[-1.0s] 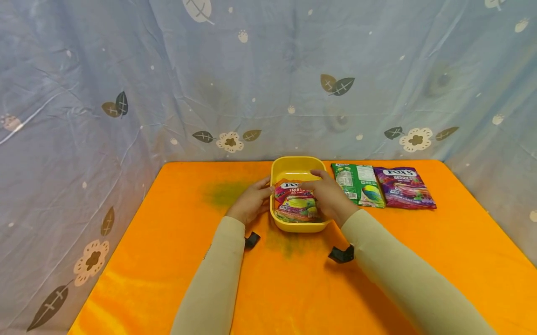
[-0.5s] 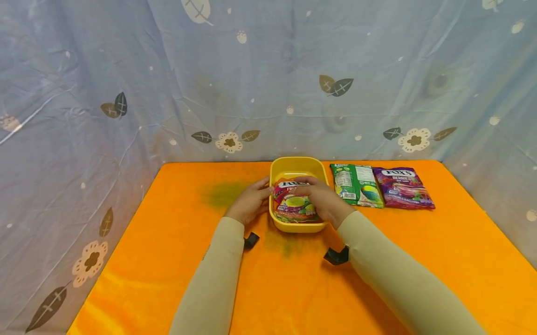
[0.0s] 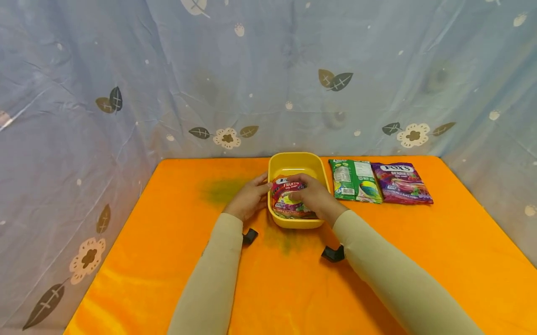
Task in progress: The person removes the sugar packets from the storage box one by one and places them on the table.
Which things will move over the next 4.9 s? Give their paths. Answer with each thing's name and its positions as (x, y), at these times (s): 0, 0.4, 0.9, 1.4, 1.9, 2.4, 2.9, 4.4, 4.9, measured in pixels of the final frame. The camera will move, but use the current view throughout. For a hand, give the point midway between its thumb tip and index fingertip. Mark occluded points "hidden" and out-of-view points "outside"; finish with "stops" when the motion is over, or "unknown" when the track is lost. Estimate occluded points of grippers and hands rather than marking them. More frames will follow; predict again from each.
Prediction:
red and orange Fox's Fruits candy packet: (294, 197) (295, 195) (293, 190) (293, 188) (294, 187) (294, 183) (297, 182) (351, 183) (363, 191)
right hand: (289, 188) (289, 185) (292, 178) (294, 175) (297, 174) (299, 172) (303, 171) (357, 170) (368, 179)

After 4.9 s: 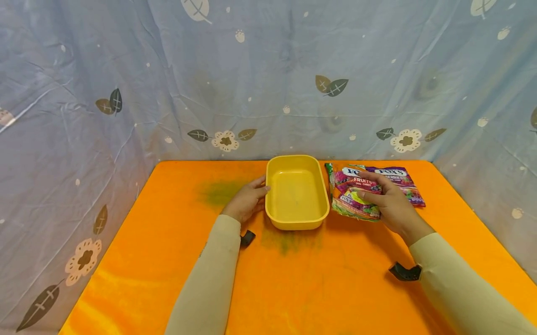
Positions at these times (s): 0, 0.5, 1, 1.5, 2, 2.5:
red and orange Fox's Fruits candy packet: (357, 194) (362, 206) (362, 221) (360, 225) stops
right hand: (363, 181) (366, 194) (364, 209) (362, 213) (360, 215) (372, 213)

